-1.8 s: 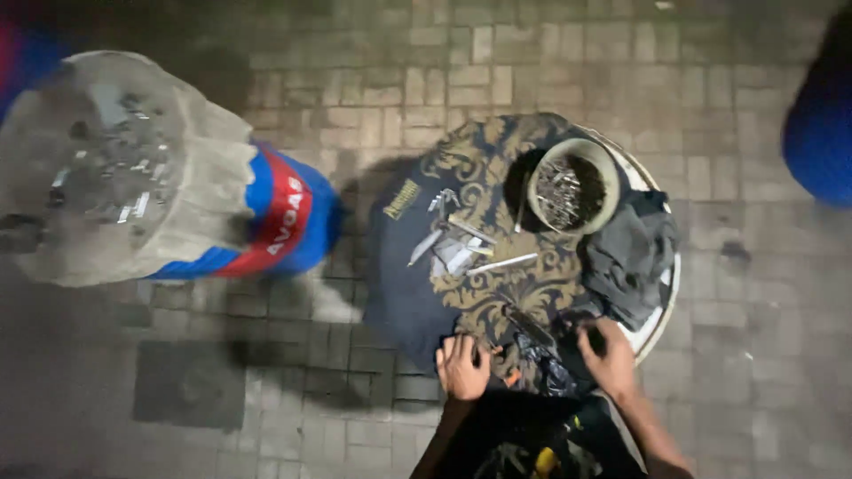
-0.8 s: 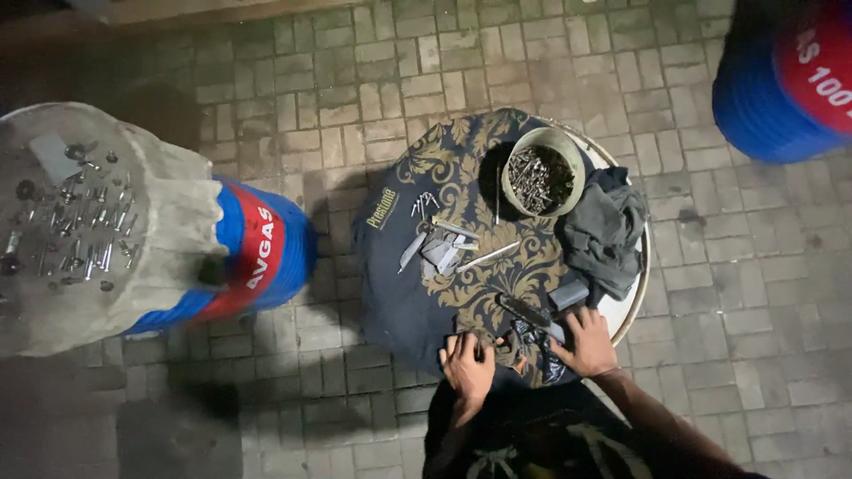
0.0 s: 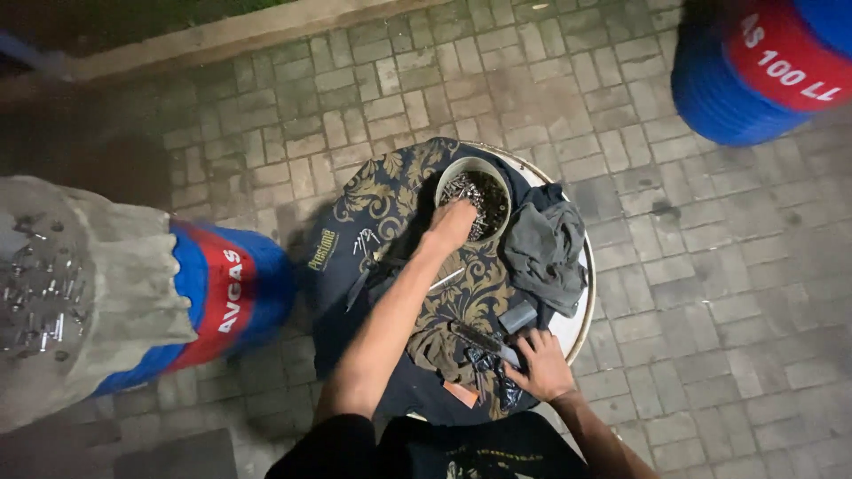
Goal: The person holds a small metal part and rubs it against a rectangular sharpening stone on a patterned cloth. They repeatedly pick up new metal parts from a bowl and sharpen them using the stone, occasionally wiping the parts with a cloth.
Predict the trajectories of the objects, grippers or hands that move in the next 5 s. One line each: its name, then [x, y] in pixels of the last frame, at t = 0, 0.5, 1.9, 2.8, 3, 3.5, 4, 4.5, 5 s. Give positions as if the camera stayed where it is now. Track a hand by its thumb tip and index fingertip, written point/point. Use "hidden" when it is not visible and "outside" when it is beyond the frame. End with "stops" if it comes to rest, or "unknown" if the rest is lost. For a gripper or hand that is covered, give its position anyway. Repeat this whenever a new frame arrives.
left hand: [459, 223]/[464, 226] [463, 215]/[468, 189] [460, 209]/[477, 181] [463, 215]/[472, 202] [468, 217]/[472, 226] [481, 237]/[470, 227] [480, 220]/[476, 226] [477, 209]/[475, 223] [471, 215]/[475, 193]

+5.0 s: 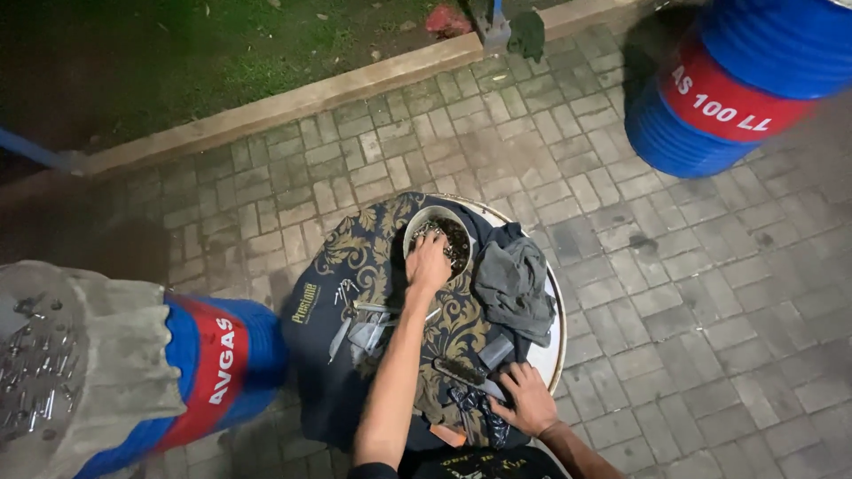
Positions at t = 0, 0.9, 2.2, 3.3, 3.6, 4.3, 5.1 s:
small metal bolt: hidden hidden hidden [428, 339] [424, 359] [412, 383] [418, 402]
left hand: [445, 259]/[446, 238] [436, 245]/[438, 244] [449, 245]/[451, 243] [424, 343]/[428, 330] [421, 364]/[426, 357] [408, 387]/[417, 377] [414, 404]/[418, 397]

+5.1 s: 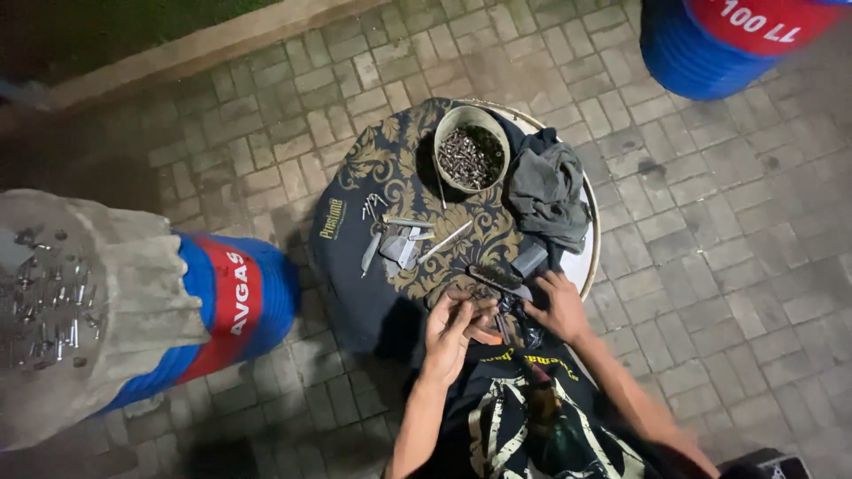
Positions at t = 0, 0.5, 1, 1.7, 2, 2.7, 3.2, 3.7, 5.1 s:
rectangular wire brush: [503, 282] [512, 280] [516, 283] [514, 281] [515, 281] [530, 264] [505, 348] [523, 358] [513, 338]
small metal bolt: [471, 301] [468, 302] [456, 312] [489, 315] [498, 311] [500, 322] [480, 371] [485, 384] [464, 358]
left hand: [469, 302]/[470, 297] [462, 302]/[462, 296] [453, 307]/[449, 304] [489, 315]/[491, 311] [501, 319]/[497, 309] [492, 318]/[500, 314] [486, 360]/[484, 365] [486, 374]/[499, 382] [466, 346]/[468, 347]
right hand: [524, 305]/[536, 289] [534, 306]/[543, 298] [528, 305]/[537, 292] [525, 301]/[535, 295] [524, 302]/[535, 294] [550, 277]/[554, 279] [536, 336]/[554, 346] [543, 348]/[553, 356] [528, 337]/[520, 346]

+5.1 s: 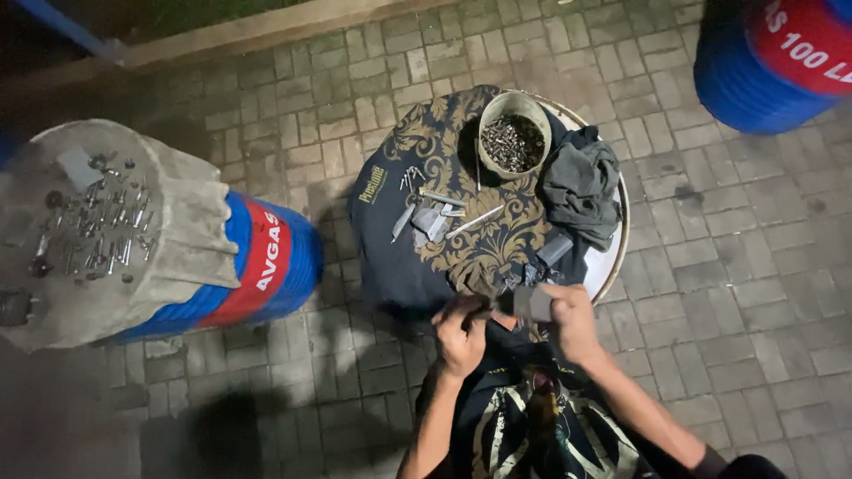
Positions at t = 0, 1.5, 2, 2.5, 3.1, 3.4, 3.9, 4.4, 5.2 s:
rectangular wire brush: [530, 303] [540, 297] [553, 304] [558, 309] [549, 319] [559, 295] [570, 299] [565, 305] [530, 315]
small metal bolt: [482, 311] [479, 317] [493, 321] [492, 321] [512, 330] [503, 328] [503, 332] [507, 331] [494, 319]
left hand: [485, 300]/[486, 304] [469, 316]/[479, 322] [488, 318]/[492, 325] [485, 320]/[491, 326] [507, 314]/[513, 328] [496, 330]/[501, 332] [495, 330]/[502, 333] [502, 328]/[507, 326] [487, 319]/[489, 320]
right hand: [545, 303]/[534, 318] [560, 298]/[561, 324] [566, 300]/[568, 331] [576, 306]/[562, 318] [572, 314]/[543, 335] [583, 295]/[582, 327] [588, 307]/[573, 329] [586, 310]/[578, 328] [552, 318]/[554, 348]

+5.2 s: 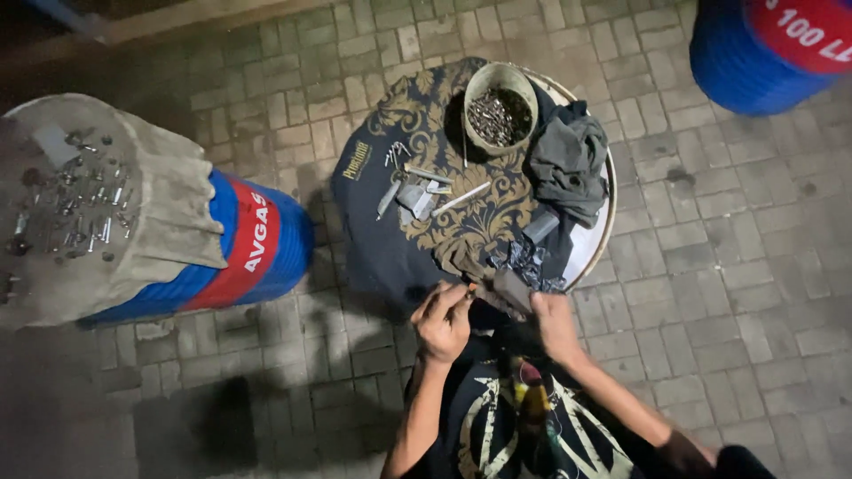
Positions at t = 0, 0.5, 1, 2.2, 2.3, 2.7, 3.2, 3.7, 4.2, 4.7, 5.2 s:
rectangular wire brush: [514, 291] [502, 293] [504, 273] [548, 271] [567, 269] [547, 276] [541, 265] [535, 263] [552, 265] [555, 286] [607, 244]
small metal bolt: [473, 291] [470, 289] [467, 281] [482, 286] [487, 286] [494, 292] [504, 285] [505, 279] [515, 274] [517, 278] [518, 281]
left hand: [466, 292]/[469, 293] [462, 289]/[467, 291] [463, 277]/[463, 281] [479, 281]/[481, 282] [484, 281]/[487, 286] [493, 286]/[495, 293] [499, 286]/[501, 293] [498, 282]/[505, 290] [512, 272]/[515, 281] [529, 271]/[534, 270] [504, 278]/[521, 281]
right hand: [536, 294]/[536, 324] [520, 293]/[530, 323] [525, 271]/[524, 298] [562, 277]/[557, 287] [563, 270]/[541, 298] [566, 278]/[557, 302] [565, 265]/[565, 299] [559, 259]/[562, 288] [554, 272]/[563, 279] [586, 285]/[564, 294] [613, 233]/[593, 262]

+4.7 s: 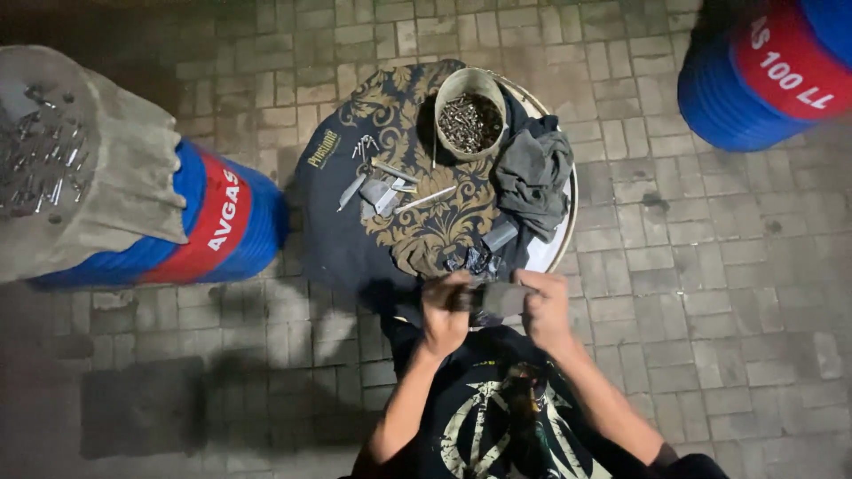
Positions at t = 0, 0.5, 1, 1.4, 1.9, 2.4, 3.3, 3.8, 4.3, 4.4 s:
rectangular wire brush: [501, 298] [559, 261] [584, 248] [501, 286] [510, 285] [518, 281] [530, 266] [529, 260] [518, 258] [519, 251]
small metal bolt: [458, 287] [459, 290] [462, 287] [453, 272] [464, 272] [471, 273] [470, 277] [476, 283] [473, 290] [469, 283]
left hand: [470, 282]/[477, 280] [444, 286]/[462, 291] [449, 281]/[466, 293] [441, 270]/[450, 279] [461, 270]/[462, 274] [470, 266]/[475, 278] [469, 274]/[467, 282] [473, 278]/[475, 293] [468, 283]/[474, 300] [460, 281]/[472, 301]
right hand: [527, 300]/[511, 306] [564, 252]/[546, 278] [591, 233]/[558, 259] [509, 280]/[508, 308] [494, 295]/[506, 306] [509, 288]/[512, 277] [547, 268]/[535, 279] [542, 262]/[517, 298] [533, 263]/[524, 273] [530, 255]/[512, 269]

